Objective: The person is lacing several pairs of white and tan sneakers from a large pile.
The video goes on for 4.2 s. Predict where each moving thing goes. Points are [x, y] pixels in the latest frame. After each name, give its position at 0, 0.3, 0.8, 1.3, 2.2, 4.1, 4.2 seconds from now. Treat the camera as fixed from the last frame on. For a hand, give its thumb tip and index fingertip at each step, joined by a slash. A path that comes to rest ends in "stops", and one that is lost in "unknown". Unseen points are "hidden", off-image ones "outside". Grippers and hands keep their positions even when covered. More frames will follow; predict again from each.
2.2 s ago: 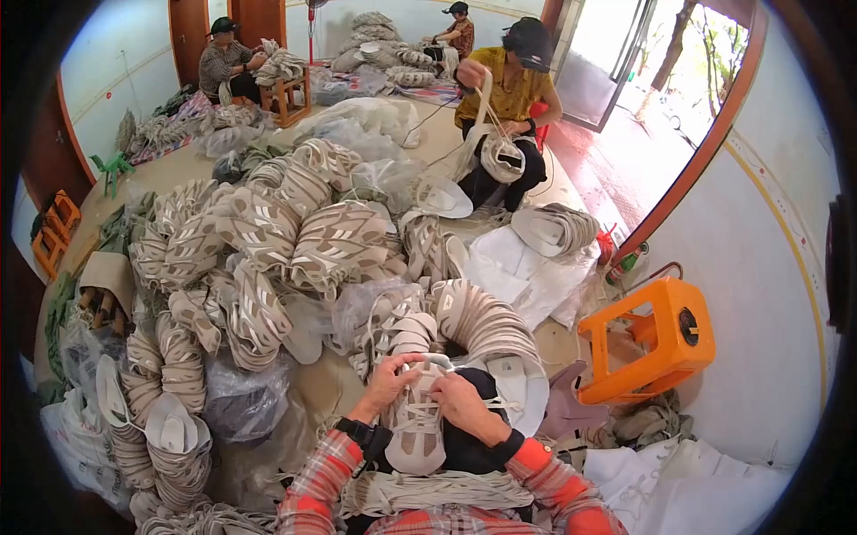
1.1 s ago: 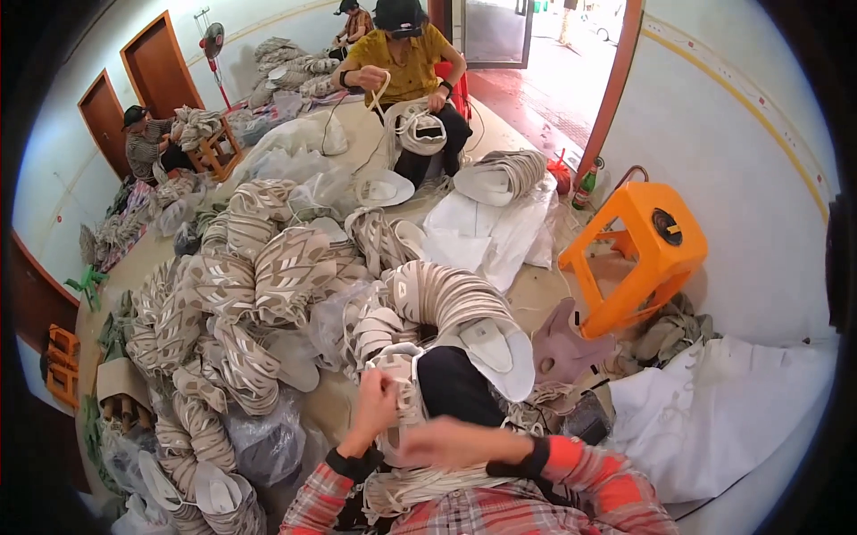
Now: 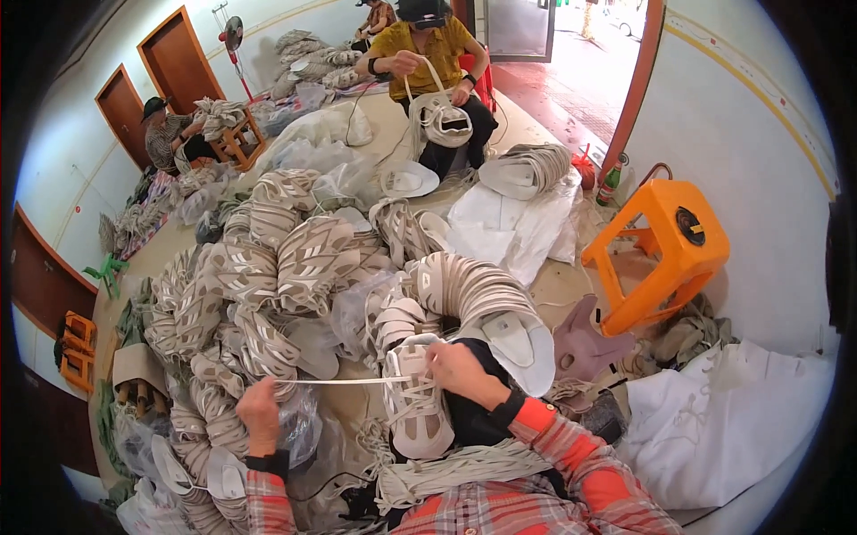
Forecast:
flat off-white shoelace: [348, 381] [336, 392] [329, 410] [298, 428] [399, 378] [485, 367] [475, 370]
left hand: [278, 389]/[279, 385] [272, 402]/[274, 395] [267, 439]/[270, 440] [259, 401]/[260, 397] [397, 380]/[389, 384] [428, 367]/[418, 371] [428, 368]/[418, 372]
right hand: [430, 368]/[433, 363] [395, 373]/[395, 374] [386, 377]/[395, 385] [356, 473]/[366, 470] [406, 371]/[402, 375] [574, 327]/[574, 317] [544, 335]/[543, 324]

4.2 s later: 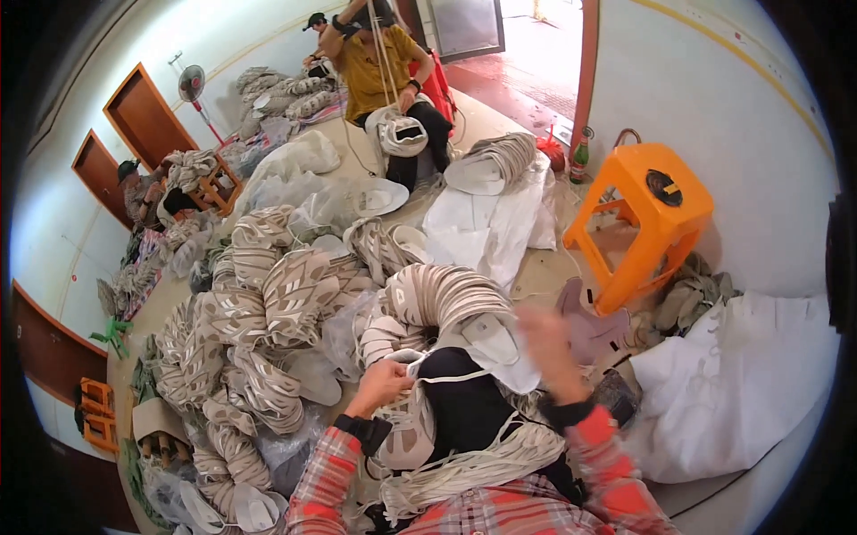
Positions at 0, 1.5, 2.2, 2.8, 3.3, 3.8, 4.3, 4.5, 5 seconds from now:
white and tan sneaker upper: [404, 419] [401, 415] [403, 414] [408, 408] [401, 399] [404, 417] stops
flat off-white shoelace: [458, 377] [413, 375] [408, 384] [312, 348] [334, 427] [379, 384] stops
left hand: [413, 381]/[405, 387] [379, 360]/[381, 354] [379, 386]/[380, 386] [212, 313]/[215, 306] [338, 366]/[345, 366] [372, 386]/[367, 388] [372, 385]/[368, 388] [374, 385]/[371, 385] [379, 385]/[380, 398]
right hand: [520, 332]/[517, 321] [422, 396]/[418, 387] [430, 371]/[446, 372] [414, 357]/[411, 358] [365, 451]/[352, 447] [398, 377]/[390, 370] [390, 381]/[388, 376] [390, 380]/[388, 375] [398, 383]/[394, 375]

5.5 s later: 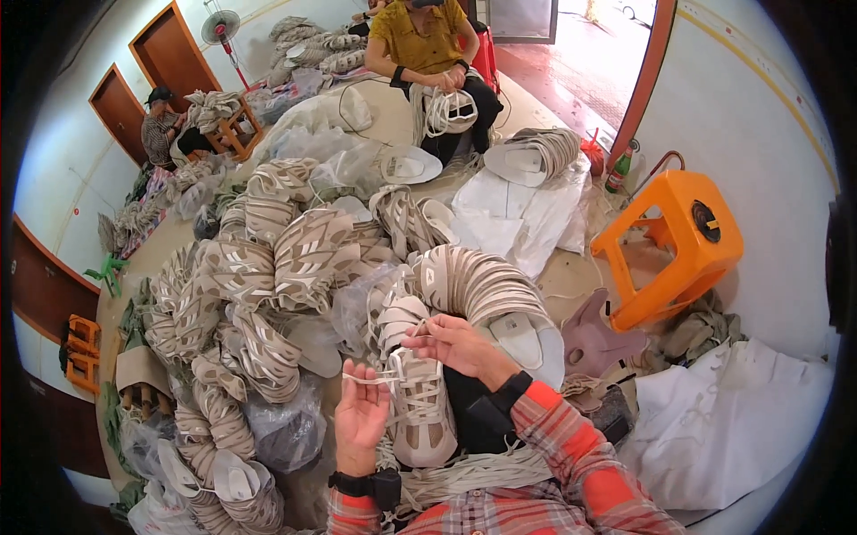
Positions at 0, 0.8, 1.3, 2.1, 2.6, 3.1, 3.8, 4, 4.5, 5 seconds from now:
white and tan sneaker upper: [422, 411] [422, 411] [422, 411] [420, 410] [414, 404] [412, 360] [419, 396] stops
flat off-white shoelace: [391, 377] [425, 357] [438, 359] [399, 385] [346, 415] [376, 423] [417, 431] [330, 449] [408, 428] [407, 418]
left hand: [344, 380]/[348, 362] [381, 372]/[381, 361] [408, 418]/[399, 413] [381, 389]/[388, 377] [311, 423]/[316, 420] unknown
right hand: [430, 326]/[423, 331] [504, 315]/[501, 313] [513, 329]/[513, 320] [431, 407]/[442, 405] [387, 419]/[385, 413] [383, 397]/[390, 403] outside/[381, 534] [396, 488]/[383, 483] [421, 424]/[413, 407] [427, 432]/[411, 406]

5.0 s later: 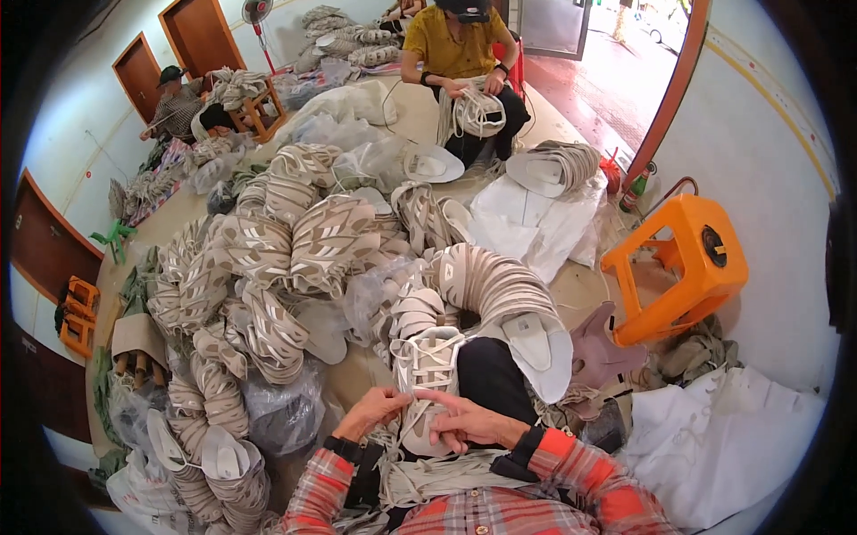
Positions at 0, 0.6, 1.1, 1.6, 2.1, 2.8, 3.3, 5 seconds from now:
flat off-white shoelace: [415, 408] [415, 408] [466, 373] [466, 359] [561, 394] [445, 390] [444, 384] [250, 365]
left hand: [411, 397]/[404, 406] [409, 393]/[416, 392] [409, 396]/[397, 386] [426, 393]/[415, 392] [406, 391]/[409, 385] [434, 391]/[434, 380] [431, 387]/[441, 391] [105, 278]/[108, 271]
right hand: [436, 422]/[420, 396] [424, 396]/[424, 397] [530, 359]/[530, 350] [523, 322]/[515, 319] [751, 348]/[750, 344] [459, 395]/[456, 385] [452, 398]/[448, 381] [380, 413]/[381, 408]

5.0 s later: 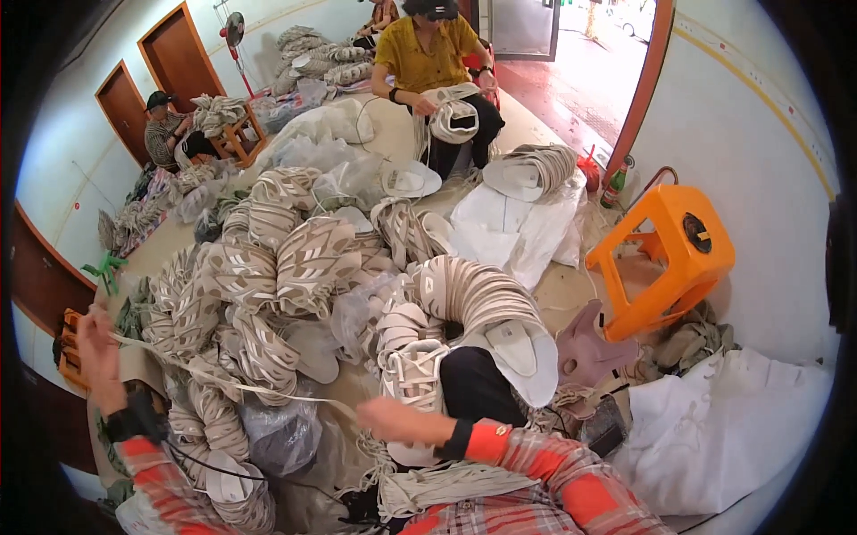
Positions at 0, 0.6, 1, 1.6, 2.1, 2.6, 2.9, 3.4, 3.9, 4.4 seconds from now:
white and tan sneaker upper: [415, 395] [419, 407] [418, 406] [423, 410] [419, 408] [420, 409] [414, 407] [418, 415] [417, 407] [417, 407]
flat off-white shoelace: [241, 387] [400, 397] [400, 396] [399, 401] [428, 377] [415, 369] [478, 371] [581, 354] [287, 432] [421, 381]
left hand: [99, 310]/[102, 303] [391, 392]/[388, 396] [396, 389]/[394, 396] [400, 390]/[397, 394] [390, 395]/[389, 394] [399, 396]/[400, 391] [360, 395]/[360, 384] [436, 387]/[443, 380] [50, 307]/[54, 275] [383, 399]/[382, 396]
right hand: [369, 426]/[370, 421] [413, 404]/[404, 394] [418, 412]/[403, 390] [410, 388]/[410, 384] [468, 368]/[468, 359] [457, 326]/[448, 318] [617, 309]/[614, 314] [743, 284]/[736, 274] [700, 256]/[683, 251] [498, 348]/[491, 353]

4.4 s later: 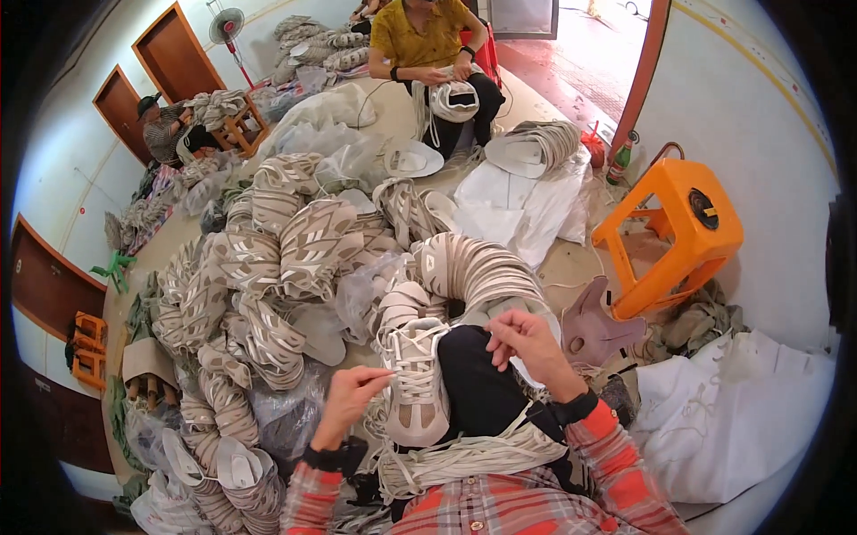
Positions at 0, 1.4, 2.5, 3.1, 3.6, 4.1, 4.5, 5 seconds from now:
flat off-white shoelace: [422, 358] [420, 360] [412, 364] [515, 365] [568, 362] [446, 370] [432, 344] [432, 340]
left hand: [384, 378]/[384, 375] [408, 366]/[402, 365] [370, 394]/[376, 399] [379, 352]/[382, 333] [446, 379]/[445, 374] [423, 356]/[417, 353] [420, 359]/[417, 362] [424, 357]/[429, 367]
right hand: [499, 324]/[492, 329] [442, 363]/[439, 358] [457, 357]/[459, 361] [664, 356]/[663, 356] [669, 343]/[666, 339] [468, 357]/[464, 350] [439, 369]/[439, 361] [438, 369]/[435, 359]

